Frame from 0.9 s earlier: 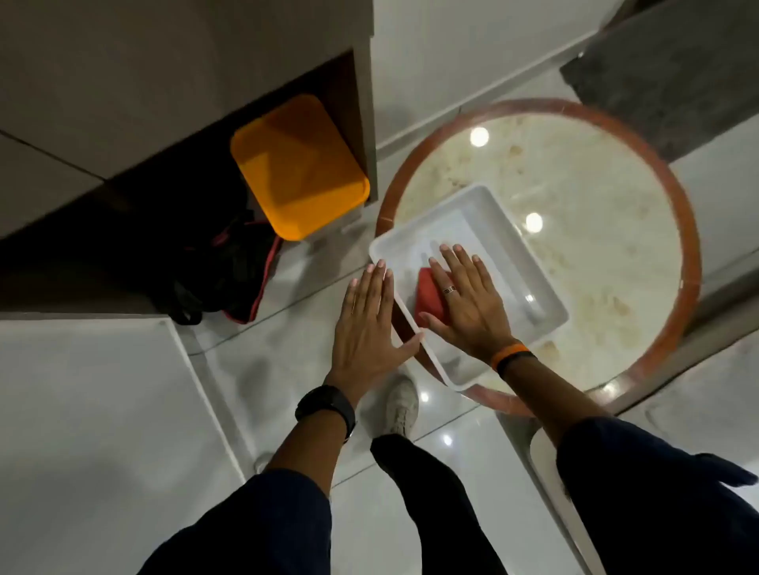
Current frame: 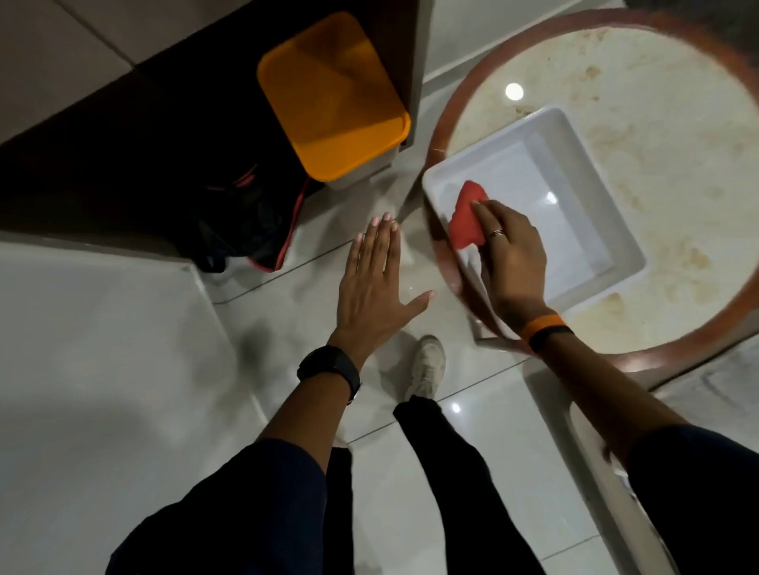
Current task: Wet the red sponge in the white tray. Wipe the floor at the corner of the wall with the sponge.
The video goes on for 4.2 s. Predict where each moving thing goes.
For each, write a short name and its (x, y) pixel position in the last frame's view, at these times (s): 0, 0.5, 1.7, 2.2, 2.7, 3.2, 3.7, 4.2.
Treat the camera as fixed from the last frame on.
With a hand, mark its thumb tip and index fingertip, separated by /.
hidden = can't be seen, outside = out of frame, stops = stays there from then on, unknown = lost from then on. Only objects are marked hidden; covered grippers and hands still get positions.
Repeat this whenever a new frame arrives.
red sponge: (468, 216) (278, 362) (234, 336) (241, 355) (250, 374) (235, 345) (241, 356) (242, 358)
left hand: (424, 292)/(379, 230) (241, 412)/(221, 367) (219, 367)/(209, 329) (219, 369)/(211, 332) (220, 379)/(211, 336) (224, 390)/(214, 345) (223, 384)/(212, 338) (224, 381)/(215, 337)
right hand: (470, 235)/(475, 203) (274, 372)/(280, 357) (220, 338)/(241, 330) (231, 356)/(245, 345) (251, 377)/(259, 367) (236, 354)/(246, 343) (237, 356)/(251, 346) (238, 363)/(251, 351)

